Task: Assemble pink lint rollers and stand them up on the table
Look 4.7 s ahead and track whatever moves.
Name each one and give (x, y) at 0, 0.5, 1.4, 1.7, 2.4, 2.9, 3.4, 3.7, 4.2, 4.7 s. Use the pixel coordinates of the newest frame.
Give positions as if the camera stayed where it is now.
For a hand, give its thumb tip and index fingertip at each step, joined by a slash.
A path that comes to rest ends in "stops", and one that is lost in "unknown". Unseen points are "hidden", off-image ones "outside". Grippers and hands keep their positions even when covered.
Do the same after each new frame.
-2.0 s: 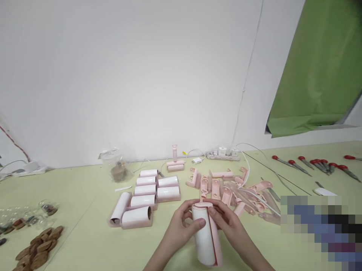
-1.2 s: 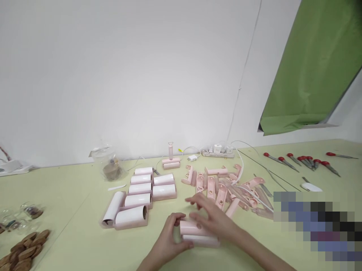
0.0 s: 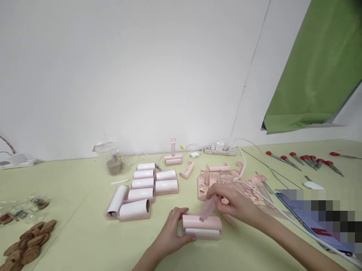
translucent pink handle tube: (208, 209) (204, 214) (205, 213) (203, 210) (203, 210) (203, 205) (202, 204) (203, 204) (203, 203) hidden
small pink handle cap: hidden hidden hidden hidden hidden (204, 179) (209, 195) (205, 199) stops
left hand: (192, 239)/(188, 211) (194, 239)/(189, 213) (193, 239)/(190, 215) (188, 231)/(181, 200) unknown
right hand: (218, 198)/(209, 200) (215, 204)/(205, 207) (208, 207)/(203, 217) (236, 172)/(225, 169) (214, 168)/(208, 167) (201, 186)/(203, 185) (209, 186)/(205, 183) (206, 194)/(201, 191) (202, 198)/(197, 192) (205, 195)/(196, 204)

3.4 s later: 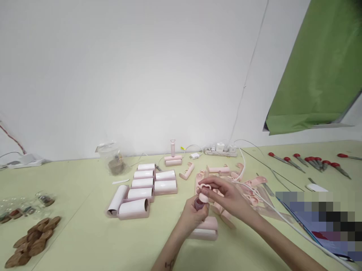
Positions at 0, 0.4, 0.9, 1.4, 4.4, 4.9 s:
pink lint roller head with white roll: (204, 227) (204, 228) (205, 230) (199, 230) (202, 158) (199, 158)
translucent pink handle tube: (199, 205) (200, 205) (200, 204) hidden (203, 147) (201, 146)
small pink handle cap: (204, 196) (200, 199) (201, 196) (201, 197) (203, 139) hidden
left hand: (214, 202)/(204, 208) (212, 203)/(203, 209) (210, 210)/(202, 209) (212, 211)/(202, 207) unknown
right hand: (204, 187)/(201, 184) (201, 195)/(196, 191) (196, 198)/(193, 193) (200, 196)/(192, 204) (197, 139)/(199, 141) (198, 160)/(199, 151)

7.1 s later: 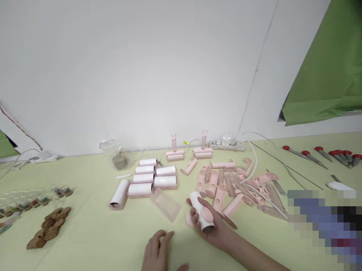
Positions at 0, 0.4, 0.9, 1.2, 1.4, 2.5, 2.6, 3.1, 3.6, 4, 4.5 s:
white lint roll: (201, 212) (202, 211) (201, 216) (204, 219) (205, 219) (199, 206) (199, 206) (199, 198) (198, 202) (194, 214) (204, 206)
translucent pink roller cover: (166, 204) (166, 204) (166, 204) (166, 204) (166, 204) (166, 204) (166, 204) (166, 204) (171, 233) (190, 235) (190, 226)
round pink end plug: (191, 219) (192, 221) (182, 187) (192, 194) (193, 194) (188, 196) (188, 195) (187, 186) (179, 203) hidden hidden
round pink end plug: (207, 215) (208, 216) (209, 222) (212, 224) (214, 226) hidden hidden hidden hidden hidden hidden
right hand: (197, 199)/(190, 199) (199, 197)/(193, 198) (196, 203)/(189, 206) (196, 205)/(194, 213) (196, 206)/(198, 217) (201, 194)/(194, 195) (203, 192)/(195, 194) (205, 195)/(202, 194) (204, 204)/(199, 193) (198, 220)/(194, 208) (207, 209)/(206, 200)

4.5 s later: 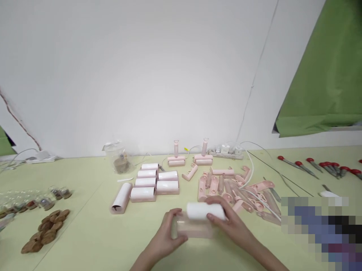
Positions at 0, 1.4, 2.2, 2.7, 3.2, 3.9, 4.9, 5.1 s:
white lint roll: (206, 212) (184, 206) (188, 198) (184, 202) (181, 201) (183, 207) (185, 214) (187, 218)
pink roller frame: hidden hidden (184, 208) (191, 211) (196, 195) (201, 203) (207, 215) (209, 219)
left hand: (183, 239)/(179, 210) (171, 190)/(179, 200) (168, 189)/(188, 209) (182, 201)/(177, 194) (181, 202)/(175, 195) (178, 204)/(176, 197) (180, 213)/(177, 203) (181, 215)/(179, 204)
right hand: (211, 213)/(208, 204) (188, 214)/(184, 201) (191, 201)/(191, 191) (193, 211)/(191, 191) (199, 201)/(196, 187) (198, 221)/(197, 195) (203, 224)/(208, 214) (205, 231)/(212, 217)

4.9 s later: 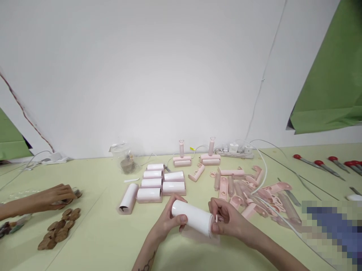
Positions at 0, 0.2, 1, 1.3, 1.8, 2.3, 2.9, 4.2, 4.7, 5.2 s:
white lint roll: (192, 218) (194, 222) (185, 199) (175, 232) (173, 246) (163, 241) (161, 250) outside (201, 237) (204, 211)
pink roller frame: (215, 220) (218, 224) (191, 213) (189, 238) (189, 253) (176, 252) (175, 268) (191, 269) (214, 236) (211, 204)
left hand: (186, 216)/(183, 205) (188, 219)/(185, 207) (179, 194)/(183, 196) (184, 209)/(189, 198) (197, 253)/(194, 236) (185, 248)/(182, 232) (186, 268)/(183, 244) outside (210, 226)/(208, 203) (200, 240)/(184, 185)
right hand: (212, 230)/(217, 219) (215, 237)/(221, 222) (198, 193)/(191, 180) (185, 204)/(175, 199) (195, 236)/(190, 222) (192, 226)/(188, 221) (196, 237)/(193, 234) (203, 245)/(192, 219) (220, 244)/(210, 224) (218, 217)/(213, 209)

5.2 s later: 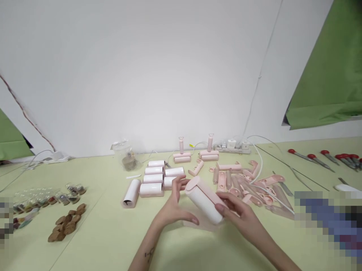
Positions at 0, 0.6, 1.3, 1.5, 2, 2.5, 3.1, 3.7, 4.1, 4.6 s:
white lint roll: (204, 202) (199, 218) (203, 218) (204, 218) (206, 214) (207, 216) (203, 218) (204, 221) (210, 224) (210, 223)
translucent pink roller cover: (198, 221) (201, 225) (205, 225) (206, 225) (208, 220) (209, 221) (205, 224) (204, 225) (212, 231) (210, 229)
pink roller frame: (210, 195) (199, 211) (202, 211) (203, 211) (205, 208) (203, 209) (200, 213) (201, 217) (210, 217) (212, 216)
translucent pink handle tube: hidden hidden hidden (214, 175) (215, 178) (205, 196) (206, 196) (204, 200) stops
left hand: (201, 226)/(185, 179) (193, 227)/(190, 202) (194, 224)/(192, 207) (194, 224)/(193, 208) (197, 220)/(195, 205) (199, 222)/(196, 207) (202, 229)/(192, 210) (198, 230)/(194, 206) (211, 212)/(191, 172) (220, 191)/(212, 199)
right hand: (216, 205)/(212, 200) (210, 216)/(205, 208) (210, 168)/(213, 166) (209, 170)/(212, 168) (217, 181)/(212, 165) (207, 200)/(199, 185) (206, 200)/(200, 187) (206, 207)/(205, 184) (230, 173)/(226, 171) (203, 163)/(205, 165)

